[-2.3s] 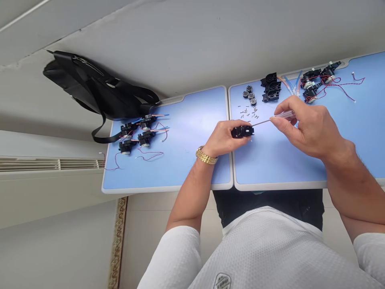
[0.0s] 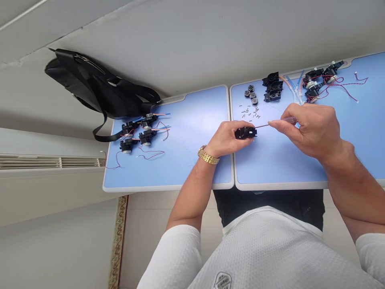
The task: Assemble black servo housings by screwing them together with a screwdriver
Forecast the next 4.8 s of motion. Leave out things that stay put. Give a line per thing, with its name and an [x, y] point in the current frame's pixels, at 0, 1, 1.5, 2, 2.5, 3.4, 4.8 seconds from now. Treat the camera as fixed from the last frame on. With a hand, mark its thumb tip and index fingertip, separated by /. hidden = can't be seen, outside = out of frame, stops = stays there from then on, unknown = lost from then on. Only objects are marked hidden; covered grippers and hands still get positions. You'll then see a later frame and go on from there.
black servo housing: [245, 132] [244, 132] [245, 131] [245, 132] [245, 132] [246, 133] [225, 117]
left hand: [251, 139]/[256, 131] [251, 138]/[254, 129] [250, 138]/[254, 129] [250, 138]/[254, 130] [251, 139]/[255, 130] [252, 140]/[255, 131] [235, 122]/[236, 111]
right hand: [269, 122]/[282, 126] [274, 121]/[271, 120] [272, 120]/[276, 119] [273, 121]/[284, 125] [271, 122]/[277, 124] [270, 121]/[278, 124] [272, 120]/[266, 117]

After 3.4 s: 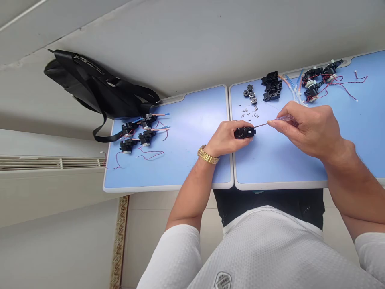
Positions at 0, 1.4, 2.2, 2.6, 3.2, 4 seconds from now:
black servo housing: [245, 132] [224, 117] [227, 118] [235, 124] [231, 123] [231, 124]
screwdriver with clear and red handle: [274, 122] [270, 117] [269, 118] [274, 111] [279, 121] [275, 123]
left hand: [251, 139]/[254, 131] [234, 122]/[234, 110] [235, 126]/[238, 114] [240, 131]/[245, 121] [237, 129]/[243, 116] [238, 129]/[243, 117]
right hand: [269, 121]/[277, 123] [271, 120]/[265, 117] [270, 120]/[263, 118] [279, 112]/[269, 113] [284, 122]/[277, 124] [281, 124]/[269, 129]

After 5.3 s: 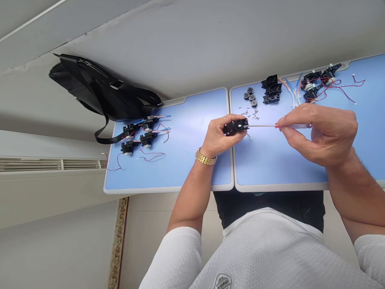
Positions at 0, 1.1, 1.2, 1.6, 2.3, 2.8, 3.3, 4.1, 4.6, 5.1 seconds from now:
black servo housing: [236, 127] [234, 129] [234, 129] [234, 129] [237, 132] [237, 132] [240, 135] [246, 140] stops
screwdriver with clear and red handle: [279, 126] [277, 128] [277, 128] [277, 128] [286, 113] [284, 115] [288, 111] [290, 113] stops
left hand: [244, 133]/[246, 122] [244, 134]/[247, 122] [244, 134]/[246, 122] [244, 133]/[246, 123] [251, 139]/[251, 128] [251, 139]/[253, 127] [248, 139]/[256, 129] [251, 146]/[261, 136] stops
right hand: [284, 125]/[272, 132] [283, 131]/[271, 136] [284, 130]/[272, 135] [286, 128]/[274, 132] [292, 113]/[286, 109] [290, 114]/[283, 112] [288, 111]/[293, 105] [292, 103]/[295, 106] stops

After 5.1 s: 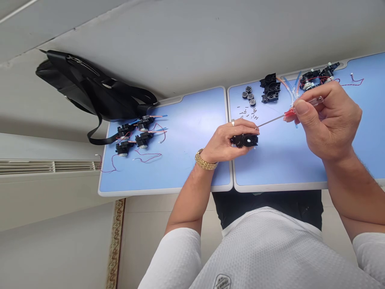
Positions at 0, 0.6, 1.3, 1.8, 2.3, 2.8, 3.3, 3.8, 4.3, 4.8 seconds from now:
black servo housing: [245, 140] [245, 140] [243, 139] [243, 138] [243, 137] [240, 129] [241, 131] stops
screwdriver with clear and red handle: [289, 114] [291, 114] [287, 112] [287, 112] [288, 111] [295, 116] [281, 128] [278, 129] [276, 132] [276, 132]
left hand: [249, 146]/[260, 137] [249, 146]/[260, 136] [252, 143]/[258, 135] [250, 143]/[257, 134] [249, 143]/[256, 133] [246, 134]/[250, 126] stops
right hand: [293, 104]/[294, 107] [294, 104]/[295, 110] [290, 103]/[289, 112] [289, 102]/[292, 108] [292, 100]/[292, 107] [299, 104]/[303, 111] [280, 123]/[283, 130] [273, 125]/[279, 132] [272, 131]/[277, 136] [272, 130]/[275, 136]

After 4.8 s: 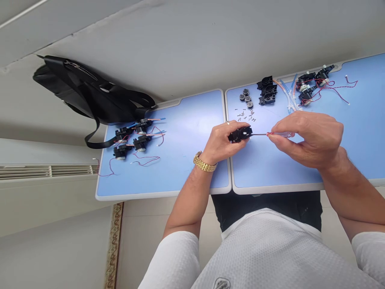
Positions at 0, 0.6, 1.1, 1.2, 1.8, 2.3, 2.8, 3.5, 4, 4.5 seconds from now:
right hand: [269, 133]/[271, 138] [268, 135]/[271, 141] [269, 135]/[270, 140] [268, 134]/[270, 140] [267, 134]/[270, 140] [268, 134]/[272, 139] [267, 133]/[271, 138] [267, 133]/[269, 138] [267, 136]/[269, 141] [260, 139]/[280, 141]

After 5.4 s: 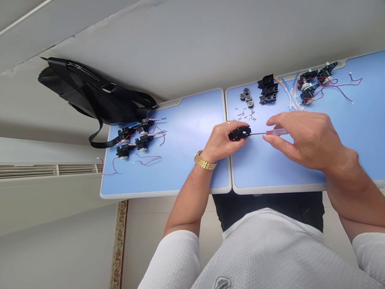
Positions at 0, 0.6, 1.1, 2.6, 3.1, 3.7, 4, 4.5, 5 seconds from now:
right hand: [266, 134]/[269, 131] [267, 132]/[266, 129] [266, 132]/[267, 129] [265, 132]/[274, 133] [265, 131]/[273, 132] [264, 131]/[272, 132] [269, 131]/[265, 130] [268, 129]/[264, 126] [266, 130]/[262, 124]

